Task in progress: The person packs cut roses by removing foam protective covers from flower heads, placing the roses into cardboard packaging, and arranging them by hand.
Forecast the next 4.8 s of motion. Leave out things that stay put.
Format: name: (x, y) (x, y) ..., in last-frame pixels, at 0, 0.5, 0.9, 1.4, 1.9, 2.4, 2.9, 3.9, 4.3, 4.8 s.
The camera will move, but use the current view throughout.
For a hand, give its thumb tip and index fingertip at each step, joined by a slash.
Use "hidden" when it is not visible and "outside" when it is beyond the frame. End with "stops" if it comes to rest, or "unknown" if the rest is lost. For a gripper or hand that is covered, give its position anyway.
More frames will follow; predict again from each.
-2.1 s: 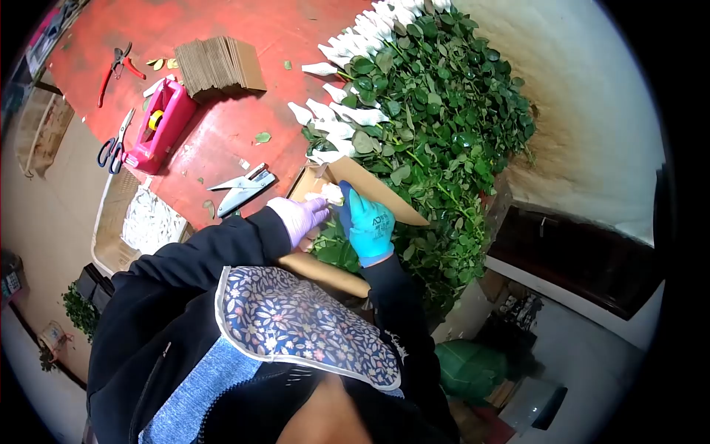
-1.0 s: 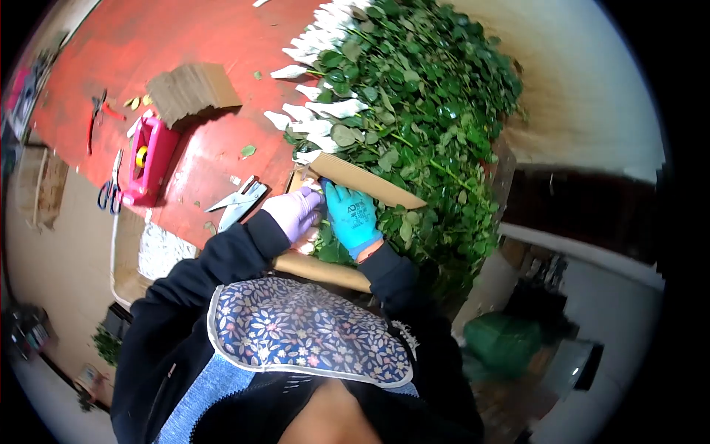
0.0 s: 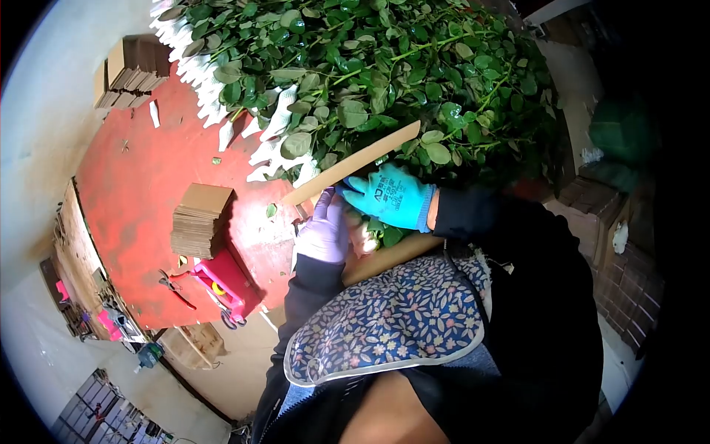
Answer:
bunch of pale pink roses: (379, 228) (383, 235) (375, 216) (361, 205) (352, 207) (347, 219) (349, 212) (351, 205) stops
left hand: (336, 218)/(341, 197) (326, 247)/(331, 234) (297, 241)/(300, 228) (332, 204)/(332, 196) (333, 212)/(335, 202) (329, 242)/(325, 233) (329, 235)/(325, 227) (345, 231)/(328, 225) (347, 223)/(327, 217) (347, 222)/(327, 213)
right hand: (366, 198)/(351, 188) (371, 205)/(349, 195) (354, 188)/(335, 175) (343, 181)/(327, 173) (359, 219)/(362, 210) (366, 227)/(359, 217) (364, 225)/(359, 217) (362, 222)/(361, 213) (365, 235)/(367, 229) (372, 234)/(378, 223)

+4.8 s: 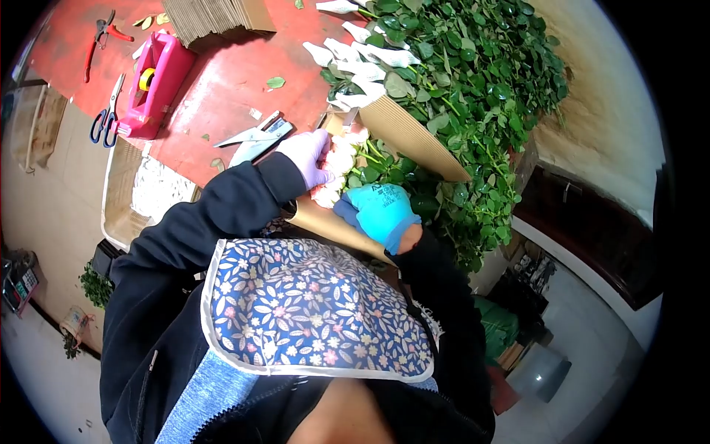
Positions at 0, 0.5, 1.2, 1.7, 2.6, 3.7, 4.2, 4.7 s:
corrugated cardboard wrapping sheet: (373, 185) (373, 185) (373, 185) (373, 185) (373, 185) (373, 185) (326, 190) (355, 141)
bunch of pale pink roses: (357, 172) (360, 172) (365, 170) (359, 175) (356, 190) (361, 183) (351, 144) hidden
left hand: (330, 176)/(326, 151) (331, 176)/(323, 155) (322, 200)/(340, 180) (324, 200)/(349, 184) (319, 197)/(353, 163) (323, 192)/(356, 158) (307, 153)/(331, 123) (298, 110)/(306, 99)
right hand: (342, 209)/(353, 206) (338, 202)/(349, 201) (354, 201)/(364, 198) (364, 188)/(366, 187) (374, 167)/(378, 163) (414, 188)/(422, 168) (374, 238)/(390, 208) (423, 144)/(424, 138)

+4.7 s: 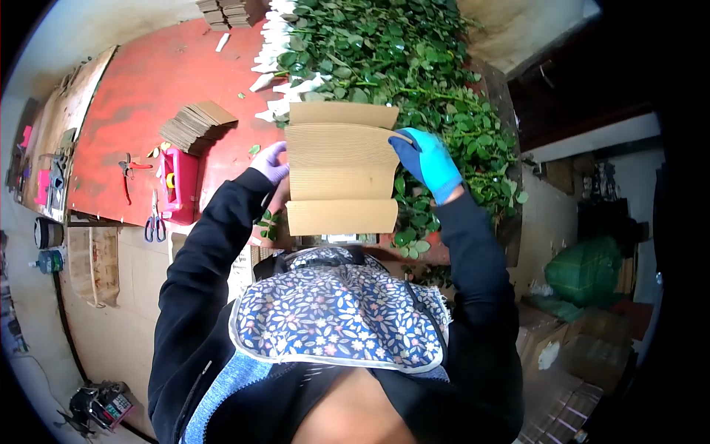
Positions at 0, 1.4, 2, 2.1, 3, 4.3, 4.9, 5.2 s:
corrugated cardboard wrapping sheet: (342, 169) (354, 201) (353, 207) (350, 207) (349, 198) (359, 202) stops
small cardboard divider: (217, 113) (198, 116) (339, 202) (338, 202) (312, 200) (328, 201) (343, 199) (333, 190)
long-stemmed rose with white foam cover: (383, 87) (383, 87) (383, 87) (383, 87) (383, 87) (383, 87) (448, 98) (443, 176)
left hand: (292, 162)/(295, 150) (192, 114)/(164, 97) (325, 202)/(314, 200) (326, 201)/(314, 200) (303, 208)/(295, 196) (335, 231)/(330, 181) (336, 236)/(339, 197) (330, 221)/(331, 192)
right hand: (394, 144)/(394, 137) (341, 207)/(344, 174) (370, 198)/(350, 180) (370, 203)/(354, 189) (328, 231)/(316, 189) (349, 235)/(343, 195) (443, 101)/(441, 93) (470, 177)/(467, 154)

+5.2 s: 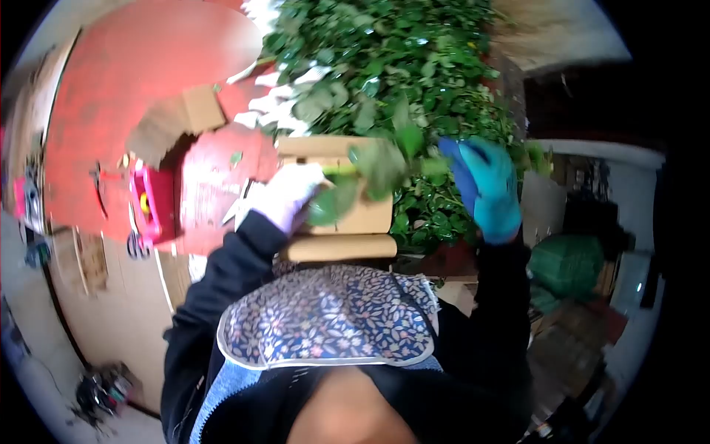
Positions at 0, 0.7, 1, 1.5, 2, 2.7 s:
long-stemmed rose with white foam cover: (427, 166) (407, 230) (401, 232) stops
long-stemmed rose with white foam cover: (333, 59) (333, 59) (343, 53) (473, 138) (614, 127) (428, 65)
left hand: (313, 217)/(313, 187) (305, 230)/(313, 187) stops
right hand: (454, 165)/(450, 142) (416, 226)/(412, 208) (339, 45)/(336, 42) (496, 93)/(505, 66) unknown

